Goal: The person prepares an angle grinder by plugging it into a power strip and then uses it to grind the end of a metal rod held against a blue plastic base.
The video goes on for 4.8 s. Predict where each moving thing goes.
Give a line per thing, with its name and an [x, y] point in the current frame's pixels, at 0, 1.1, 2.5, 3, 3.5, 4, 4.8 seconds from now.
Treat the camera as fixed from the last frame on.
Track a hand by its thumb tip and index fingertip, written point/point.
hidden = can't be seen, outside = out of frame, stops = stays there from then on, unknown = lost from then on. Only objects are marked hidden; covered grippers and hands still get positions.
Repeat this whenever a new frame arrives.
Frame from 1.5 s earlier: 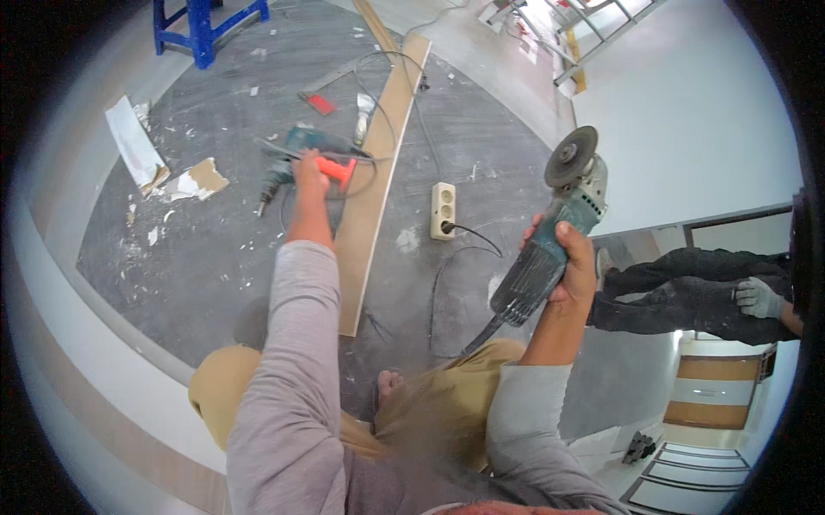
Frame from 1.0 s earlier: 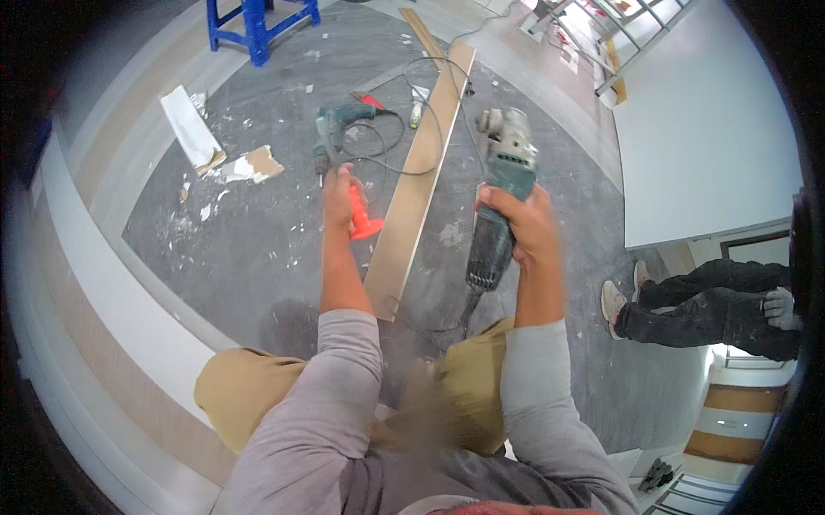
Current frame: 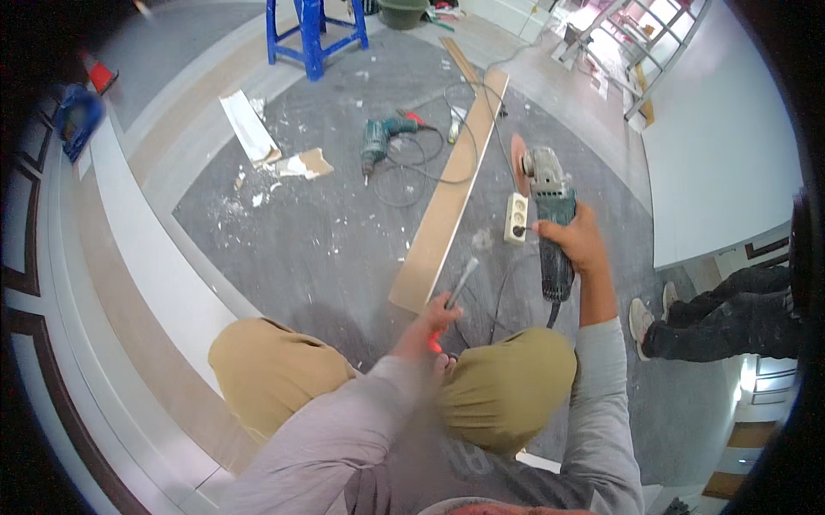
teal angle grinder: [553, 216] [505, 42] outside outside outside outside outside
steel chisel with red grip: [450, 304] [193, 163] outside [278, 4] hidden hidden outside
left hand: [466, 310]/[456, 305] [194, 156]/[191, 178] outside [284, 3]/[278, 7] outside outside outside
right hand: [542, 226]/[550, 206] [485, 37]/[493, 44] outside outside outside outside outside

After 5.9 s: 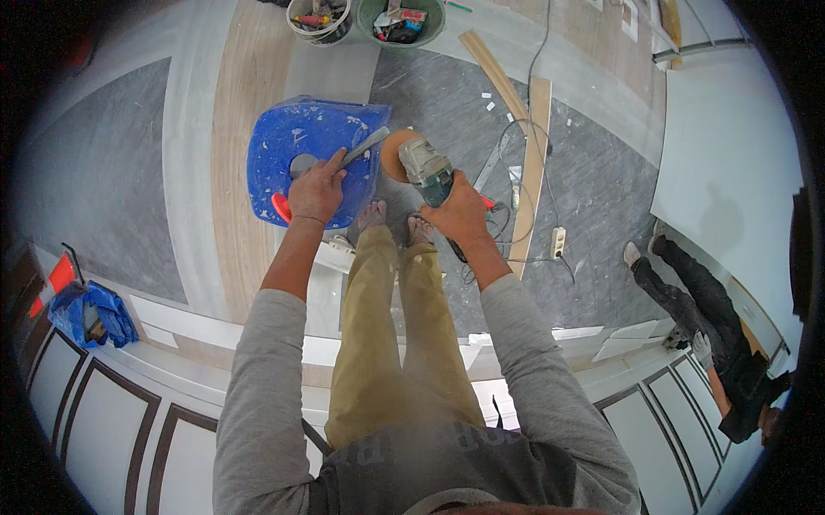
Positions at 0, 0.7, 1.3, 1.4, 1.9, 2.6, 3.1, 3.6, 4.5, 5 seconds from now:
right hand: [425, 205]/[450, 180] [423, 204]/[448, 176] [426, 202]/[450, 177] [424, 201]/[448, 174] [427, 200]/[451, 171] [427, 194]/[448, 165] [427, 193]/[449, 164] [426, 194]/[450, 162] [424, 196]/[448, 163] [432, 204]/[457, 176]

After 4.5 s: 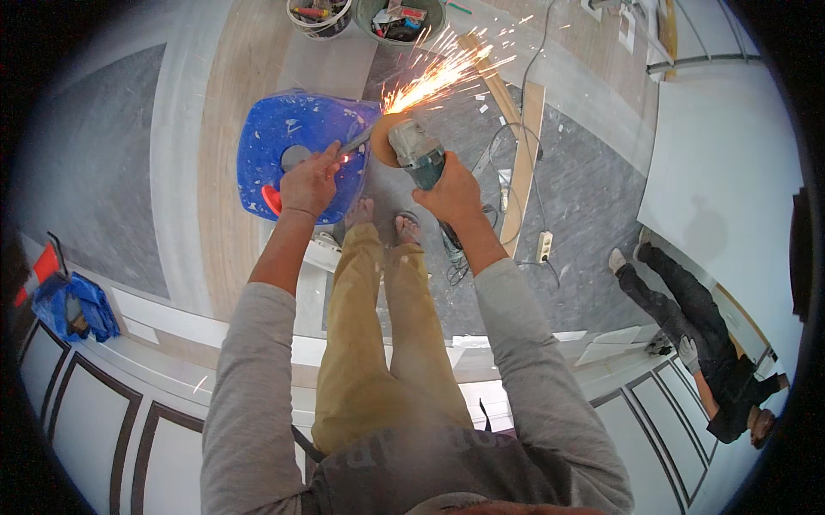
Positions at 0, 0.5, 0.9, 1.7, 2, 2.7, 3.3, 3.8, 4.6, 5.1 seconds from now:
teal angle grinder: [423, 162] [434, 175] [428, 177] [419, 175] [422, 179] [422, 169] [422, 175] stops

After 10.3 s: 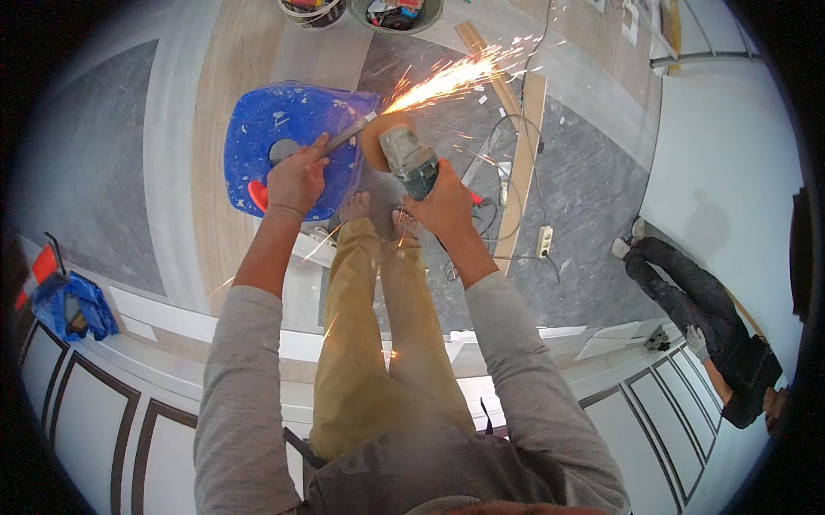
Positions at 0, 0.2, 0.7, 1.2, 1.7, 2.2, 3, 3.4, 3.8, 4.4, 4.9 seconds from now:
teal angle grinder: [415, 169] [413, 162] [412, 158] [414, 160] [429, 176] [409, 172] [409, 171] [415, 169] [417, 168] [441, 193] [446, 191]
steel chisel with red grip: [317, 152] [318, 152] [317, 153] [318, 153] [318, 151] [314, 150] [315, 151] [315, 151] [317, 152] [310, 157] [309, 169]
left hand: [324, 162]/[325, 136] [324, 161]/[326, 135] [324, 160]/[326, 135] [323, 161]/[325, 136] [320, 160]/[323, 135] [321, 159]/[322, 134] [322, 160]/[324, 135] [322, 161]/[323, 136] [321, 163]/[323, 137] [315, 167]/[315, 142] [311, 172]/[310, 166]
right hand: [409, 193]/[432, 166] [409, 192]/[433, 160] [408, 189]/[432, 157] [407, 189]/[432, 160] [416, 203]/[448, 175] [399, 197]/[427, 167] [400, 199]/[427, 166] [410, 193]/[434, 166] [409, 196]/[434, 166] [419, 214]/[452, 189] [427, 214]/[461, 189]

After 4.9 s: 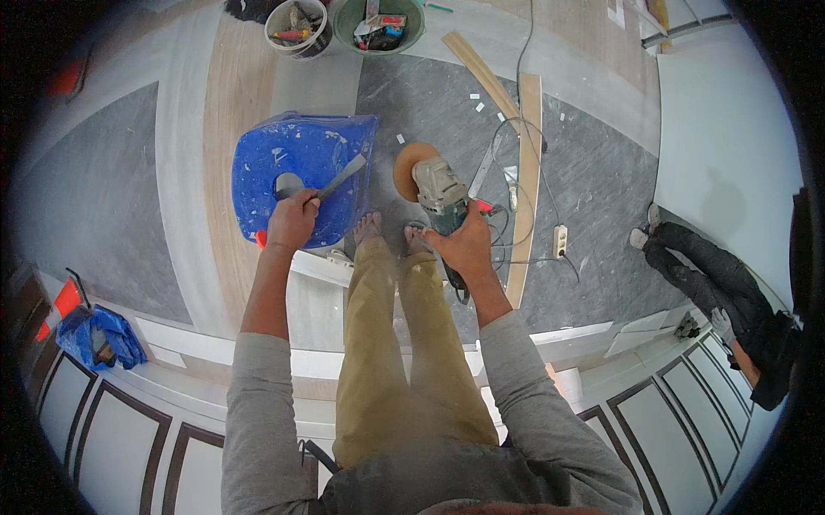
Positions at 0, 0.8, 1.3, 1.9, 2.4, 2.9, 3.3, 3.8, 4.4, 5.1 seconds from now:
teal angle grinder: [445, 206] [412, 201] [410, 201] [408, 198] [408, 191] [407, 192] [408, 190] [407, 192] [414, 199] [412, 192]
right hand: [428, 230]/[460, 202] [408, 228]/[433, 193] stops

